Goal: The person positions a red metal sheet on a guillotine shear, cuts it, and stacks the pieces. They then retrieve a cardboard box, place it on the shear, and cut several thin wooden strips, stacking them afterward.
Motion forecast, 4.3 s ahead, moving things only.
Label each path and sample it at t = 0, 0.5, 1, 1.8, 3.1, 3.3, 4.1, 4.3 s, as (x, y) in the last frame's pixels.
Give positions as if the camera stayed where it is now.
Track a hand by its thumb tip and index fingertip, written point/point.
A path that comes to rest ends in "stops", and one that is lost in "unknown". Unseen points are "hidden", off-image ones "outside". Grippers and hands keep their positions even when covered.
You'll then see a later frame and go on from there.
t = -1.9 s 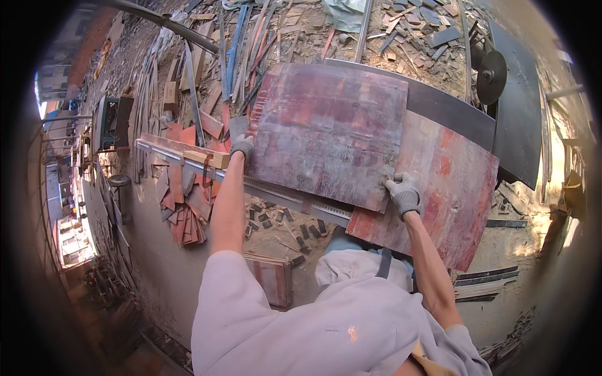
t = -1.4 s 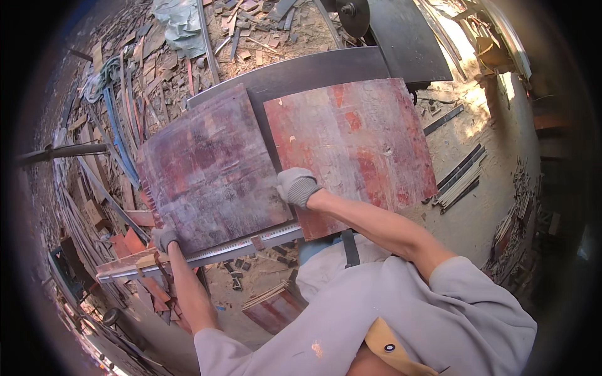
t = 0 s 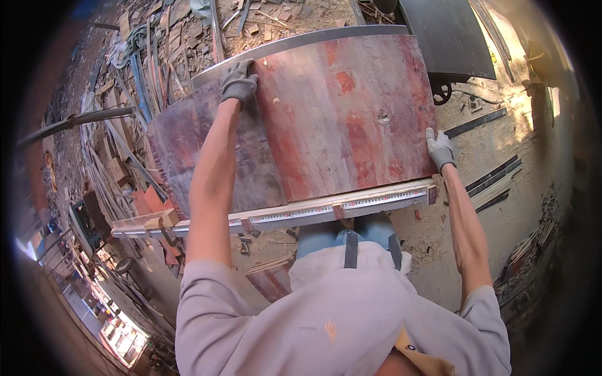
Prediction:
dark purple plywood board: (199, 155) (199, 155) (199, 155) (199, 155) (188, 40) (189, 23) outside (183, 1)
red plywood board: (343, 118) (345, 117) (343, 112) (354, 116) outside outside outside outside
sliding metal saw table with ruler fence: (301, 118) (301, 118) (301, 118) (314, 118) (292, 3) outside outside outside
left hand: (255, 76)/(249, 60) (261, 74)/(253, 58) (254, 75)/(251, 57) (311, 188)/(287, 164) (268, 48)/(255, 44) (262, 27)/(250, 25) outside outside
right hand: (427, 128)/(438, 135) (429, 129)/(432, 132) (427, 126)/(429, 130) (418, 153)/(439, 129) (369, 59)/(358, 31) (362, 35)/(351, 11) outside (347, 6)/outside

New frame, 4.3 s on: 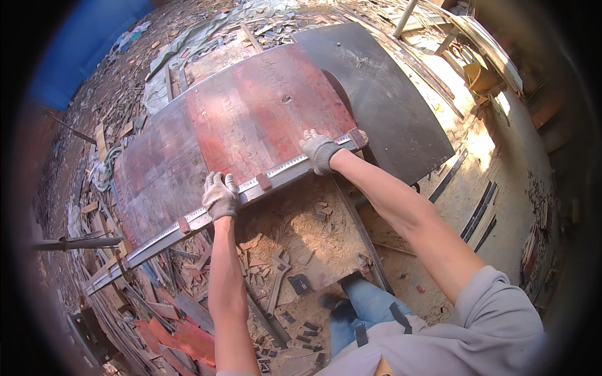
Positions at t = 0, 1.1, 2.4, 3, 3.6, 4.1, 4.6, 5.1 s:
dark purple plywood board: (158, 175) (229, 321) stops
red plywood board: (266, 118) (388, 317) (464, 282) (451, 333) (433, 315) (419, 322) (439, 294) (422, 277)
sliding metal saw table with ruler fence: (240, 127) (370, 250) stops
left hand: (229, 176)/(220, 175) outside/(352, 353) (379, 363)/(356, 355) outside (347, 375)/(346, 366) outside (382, 364)/(372, 353) (422, 362)/(395, 356)
right hand: (319, 168)/(308, 144) (466, 278)/(468, 285) (496, 305)/(486, 287) (482, 349)/(475, 338) (494, 289)/(482, 295) (496, 351)/(484, 337) (490, 263)/(496, 250) (468, 274)/(459, 260)

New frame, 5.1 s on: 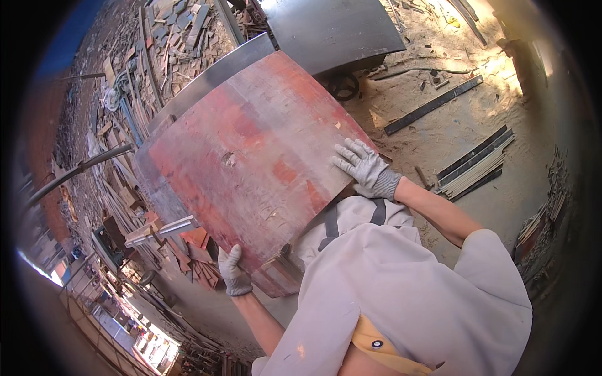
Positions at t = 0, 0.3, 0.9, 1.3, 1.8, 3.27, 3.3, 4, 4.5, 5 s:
red plywood board: (259, 158) (261, 157) (275, 146) (285, 154) (267, 177) (315, 115) (310, 119) outside (382, 27) outside
left hand: (238, 247)/(226, 229) (241, 252)/(231, 236) (251, 248)/(247, 237) (279, 235)/(271, 223) (222, 243)/(225, 232) (248, 194)/(252, 188) (247, 202)/(251, 195) (360, 87)/(327, 73) (340, 69)/(340, 67) (337, 31)/(336, 30)
right hand: (357, 185)/(335, 159) (360, 169)/(343, 154) (379, 152)/(369, 125) (353, 171)/(357, 158) (334, 104)/(317, 108) (381, 77)/(385, 66) (371, 78)/(378, 63) (428, 99)/(434, 87) (431, 44)/(424, 51) (397, 12)/(405, 15)

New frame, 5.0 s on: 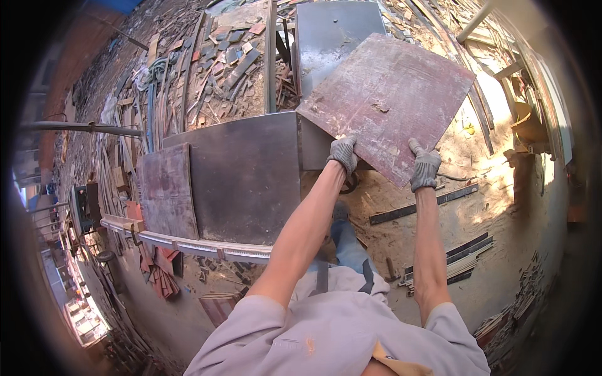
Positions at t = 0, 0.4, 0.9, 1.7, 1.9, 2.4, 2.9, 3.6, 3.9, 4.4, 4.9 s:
dark purple plywood board: (167, 193) (167, 193) (167, 193) (167, 193) (167, 193) (167, 193) (167, 193) (167, 193) (167, 193) (166, 191) (230, 175)
red plywood board: (388, 103) (381, 89) (385, 104) (389, 133) (333, 112) (160, 210) (152, 206) (156, 196) (153, 194) (158, 190) (225, 176)
left hand: (353, 135)/(353, 132) (350, 122)/(350, 120) (342, 123)/(339, 124) (341, 180)/(319, 175) (330, 252)/(285, 181) (174, 246)/(174, 244) (160, 232)/(165, 232) (153, 228)/(159, 231) (151, 239)/(158, 240) (157, 229)/(166, 228) (224, 194)/(215, 182)
right hand: (410, 138)/(416, 141) (405, 121)/(412, 124) (393, 135)/(401, 138) (386, 200)/(403, 193) (332, 240)/(349, 223) (186, 249)/(181, 242) (169, 246)/(164, 230) (172, 215)/(189, 211) (175, 215)/(193, 211) (161, 212)/(172, 211) (259, 195)/(279, 197)

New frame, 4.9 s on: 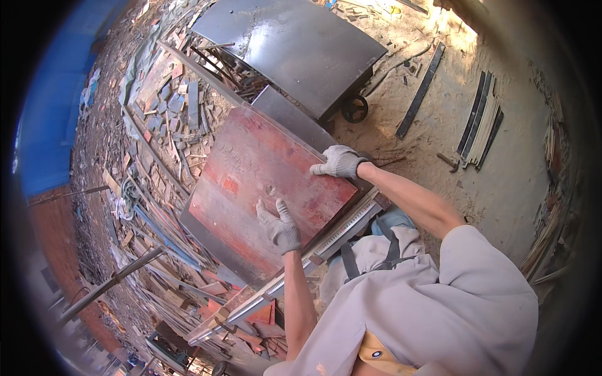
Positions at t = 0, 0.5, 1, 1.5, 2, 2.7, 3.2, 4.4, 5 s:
dark purple plywood board: (269, 188) (301, 163) (308, 152) (312, 152) (293, 175) (321, 164) (483, 187) (564, 213) hidden
red plywood board: (265, 188) (311, 142) (328, 123) (334, 128) (292, 172) (320, 161) (472, 183) (563, 210) hidden
left hand: (280, 203)/(261, 204) (294, 164)/(271, 173) (304, 151)/(280, 163) (304, 152)/(280, 165) (245, 218)/(235, 236) (256, 216)/(268, 210) (527, 178)/(522, 166) (585, 205)/(584, 201) unknown
right hand: (313, 174)/(328, 165) (385, 95)/(380, 90) (381, 97)/(374, 89) (382, 102)/(381, 96) (354, 167)/(359, 150) (389, 130)/(398, 145) (487, 240)/(476, 235) (548, 241)/(542, 236) (581, 180)/(579, 180)

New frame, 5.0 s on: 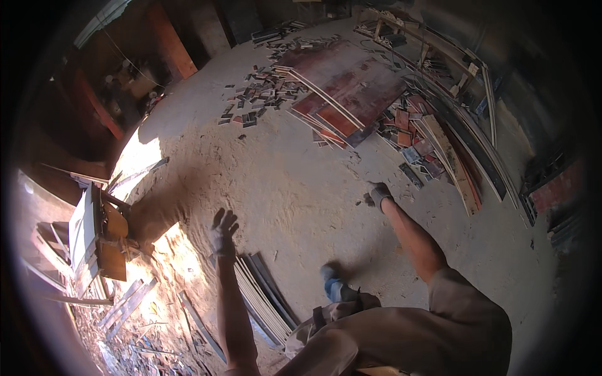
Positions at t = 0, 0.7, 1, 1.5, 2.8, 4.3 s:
left hand: (224, 217)/(223, 209) outside outside outside outside (231, 117)/(233, 116)
right hand: (368, 180)/(365, 191) (344, 291)/(346, 292) (321, 340)/(324, 340) outside outside (320, 171)/(321, 173)

